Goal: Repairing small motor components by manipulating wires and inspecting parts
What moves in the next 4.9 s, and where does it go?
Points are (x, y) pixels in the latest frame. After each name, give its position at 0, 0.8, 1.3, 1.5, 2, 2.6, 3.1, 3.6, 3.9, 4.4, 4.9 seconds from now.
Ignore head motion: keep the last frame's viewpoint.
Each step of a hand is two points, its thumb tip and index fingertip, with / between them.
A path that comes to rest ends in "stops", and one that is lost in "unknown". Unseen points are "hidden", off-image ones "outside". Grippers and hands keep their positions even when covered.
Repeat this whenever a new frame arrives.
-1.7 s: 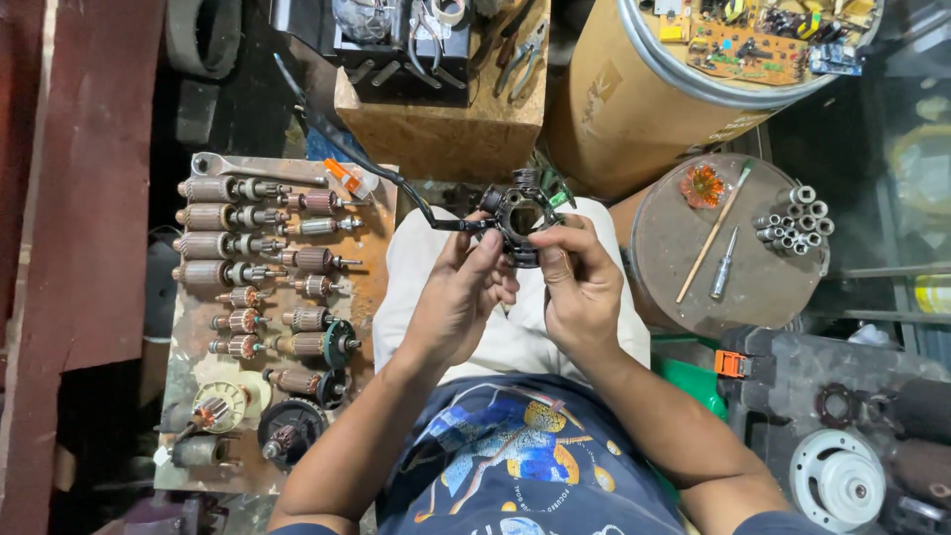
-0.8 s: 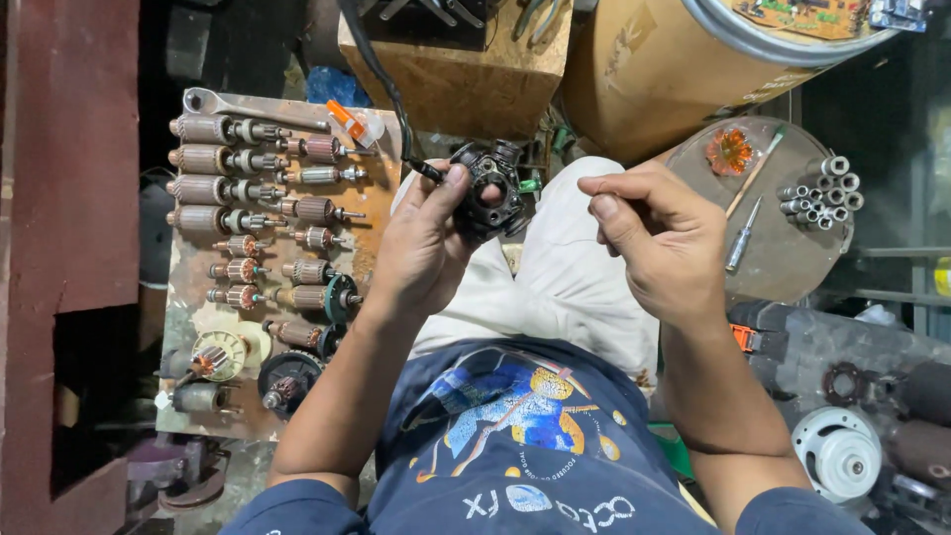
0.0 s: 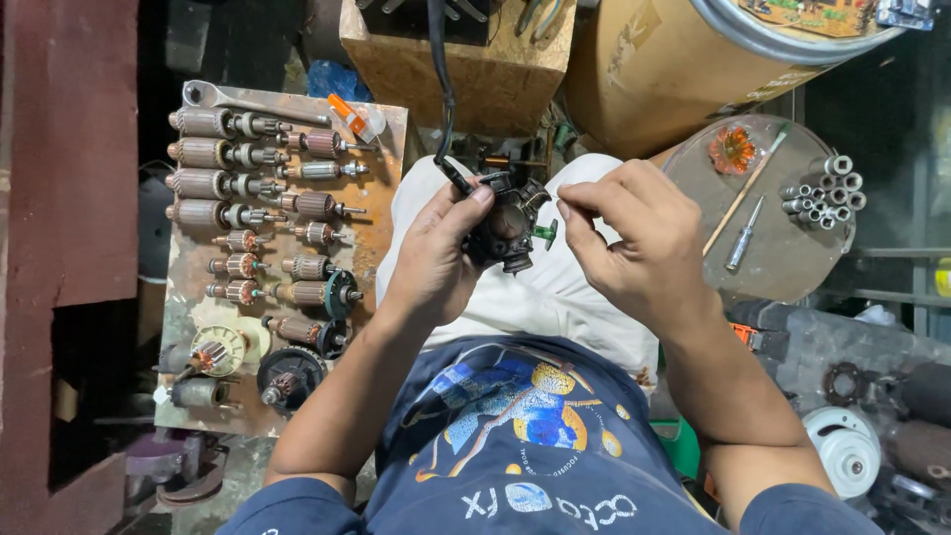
black motor stator with attached cable: (505, 221) (518, 229) (520, 229) (518, 227) (520, 227) (527, 223) stops
left hand: (483, 194)/(492, 184) (491, 202)/(505, 177) (500, 200)/(510, 183) (495, 200)/(502, 185) (498, 200)/(506, 184) (502, 201)/(505, 182) (501, 198)/(507, 179) (505, 203)/(508, 184) (511, 203)/(512, 182) (510, 207)/(513, 185) (499, 208)/(511, 185)
right hand: (565, 191)/(558, 191) (557, 179)/(558, 188) (558, 179)/(565, 197) (557, 182)/(565, 197) (558, 179)/(560, 193) (564, 187)/(556, 194) (572, 188)/(542, 193) (573, 181)/(538, 185) (567, 180)/(549, 178) (557, 181)/(549, 184) (557, 216)/(545, 202)

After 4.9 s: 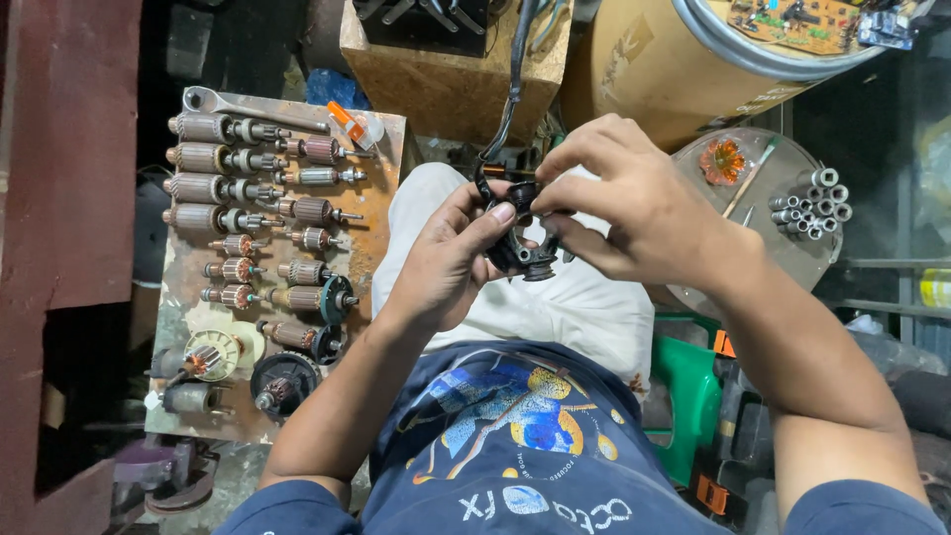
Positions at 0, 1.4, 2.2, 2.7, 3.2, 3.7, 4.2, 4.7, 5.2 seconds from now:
black motor stator with attached cable: (530, 232) (529, 235) (532, 237) (531, 237) (524, 234) (522, 234) (521, 233) (510, 229) (513, 235)
left hand: (499, 213)/(510, 191) (503, 219)/(511, 191) (501, 216)/(508, 192) (499, 215)/(508, 197) (496, 213)/(504, 184) (502, 208)/(505, 182) (501, 203)/(503, 181) (490, 196)/(491, 181) (500, 209)/(498, 186)
right hand: (556, 220)/(545, 207) (569, 204)/(542, 174) (573, 207)/(562, 196) (571, 202)/(557, 193) (561, 208)/(554, 202) (552, 210)/(552, 204) (522, 221)/(525, 222) (495, 210)/(514, 219) (517, 213)/(533, 211)

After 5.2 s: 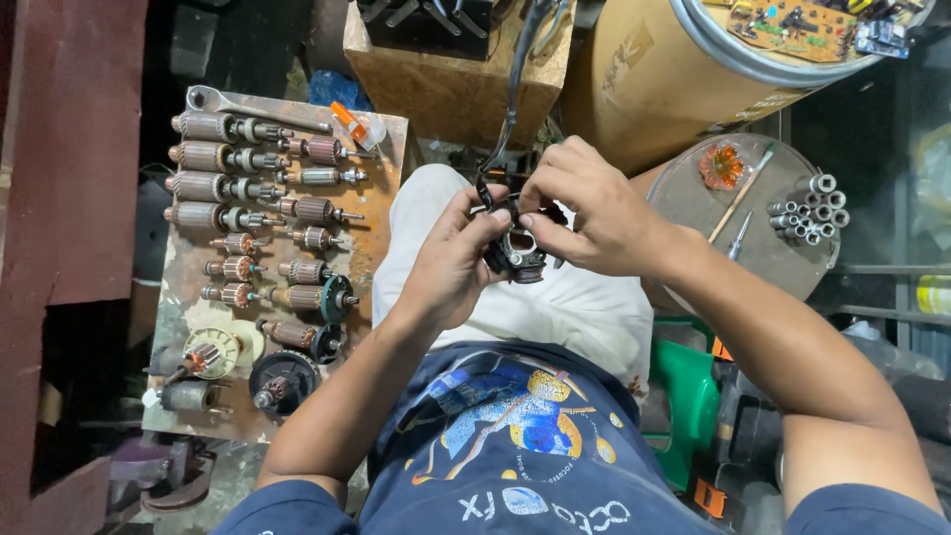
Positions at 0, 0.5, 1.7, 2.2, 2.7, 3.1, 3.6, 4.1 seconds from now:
left hand: (506, 212)/(504, 190) (520, 235)/(508, 191) (505, 212)/(497, 189) (500, 207)/(502, 187) (507, 213)/(507, 192) (518, 219)/(511, 193) (502, 209)/(492, 186) (503, 212)/(482, 178)
right hand: (523, 216)/(538, 215) (524, 218)/(532, 217) (556, 208)/(556, 208) (553, 225)/(557, 216) (510, 203)/(524, 208) (506, 203)/(517, 209) (555, 204)/(554, 200) (531, 208)/(549, 206)

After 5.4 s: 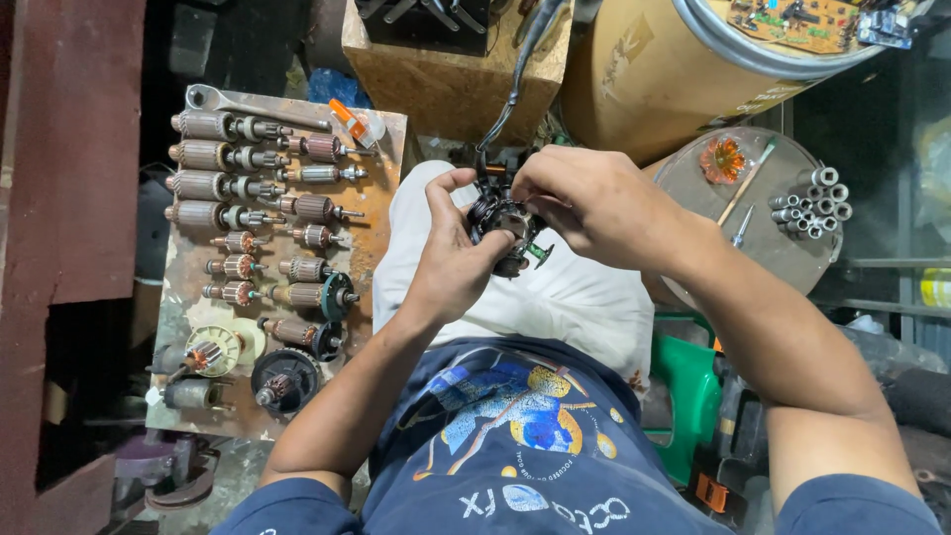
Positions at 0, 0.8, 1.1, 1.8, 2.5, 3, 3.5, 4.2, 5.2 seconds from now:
black motor stator with attached cable: (505, 230) (506, 227) (508, 226) (506, 227) (501, 223) (485, 217) (483, 222) (495, 221) (502, 246)
left hand: (507, 235)/(473, 178) (501, 235)/(468, 172) (503, 244)/(475, 178) (501, 239)/(497, 181) (485, 202)/(482, 177) (465, 184)/(455, 167) (459, 181)/(450, 164) (480, 197)/(457, 187) (499, 219)/(474, 194)
right hand: (528, 202)/(535, 200) (526, 229)/(540, 222) (520, 234)/(530, 234) (519, 199)/(520, 203) (594, 274)/(582, 268) (680, 500)/(717, 524) unknown

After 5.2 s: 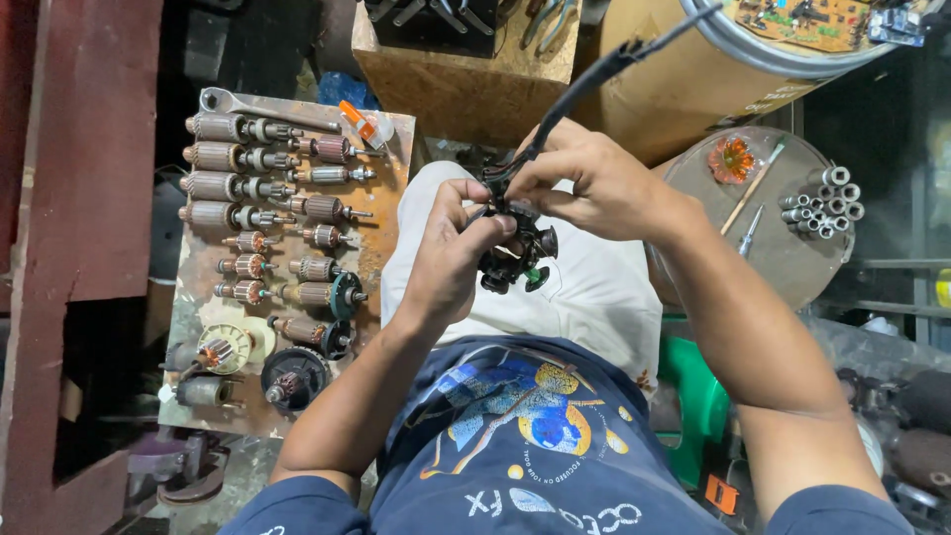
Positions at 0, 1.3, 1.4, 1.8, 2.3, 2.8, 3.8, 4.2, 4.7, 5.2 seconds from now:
black motor stator with attached cable: (513, 245) (512, 214) (512, 211) (513, 212) (517, 210) (513, 219) (520, 224) (518, 226) (518, 222) (518, 217)
left hand: (510, 219)/(485, 194) (489, 190)/(486, 180) (490, 190)/(486, 182) (489, 189)/(481, 186) (493, 194)/(479, 194) (504, 204)/(484, 187) (509, 210)/(495, 187) (505, 208)/(503, 184) (506, 205)/(502, 189) (503, 198)/(497, 193)
right hand: (521, 198)/(523, 200) (561, 197)/(560, 191) (560, 198)/(558, 192) (568, 205)/(562, 199) (579, 197)/(571, 191) (582, 212)/(573, 207) (575, 237)/(568, 232) (566, 245)/(561, 241) (566, 237)/(561, 230) (573, 227)/(568, 224)

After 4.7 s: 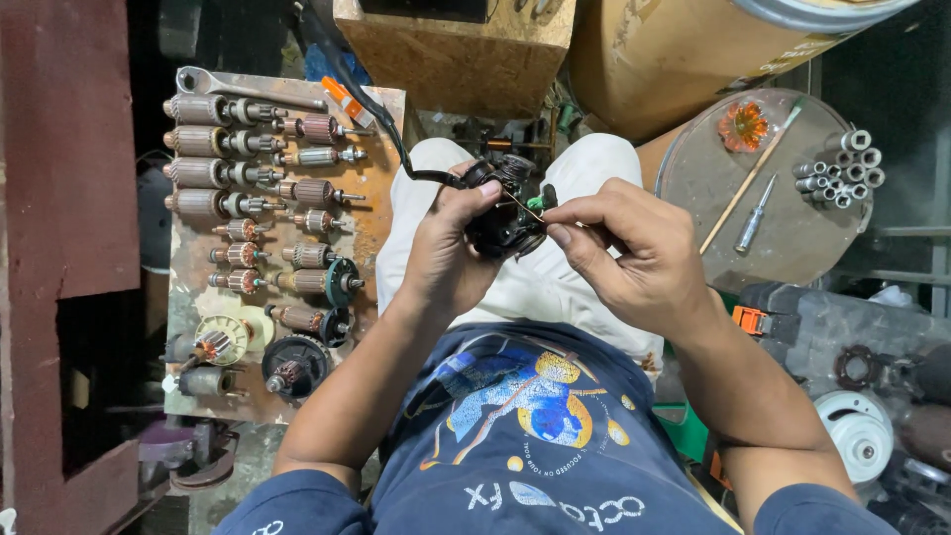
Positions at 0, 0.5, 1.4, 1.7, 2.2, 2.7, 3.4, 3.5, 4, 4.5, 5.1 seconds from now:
left hand: (491, 191)/(486, 172) (488, 182)/(482, 176) (491, 187)/(464, 168) (494, 188)/(467, 169) (510, 194)/(468, 170) (510, 192)/(469, 174) (512, 194)/(471, 178) (512, 194)/(471, 180) (511, 196)/(470, 178) (520, 211)/(480, 174) (516, 226)/(487, 182)
right hand: (554, 227)/(549, 220) (562, 215)/(556, 212) (576, 206)/(561, 201) (581, 206)/(554, 198) (584, 213)/(536, 195) (581, 220)/(526, 200) (583, 222)/(526, 204) (582, 222)/(527, 204) (587, 210)/(543, 209) (607, 194)/(563, 209) (617, 209)/(577, 202)

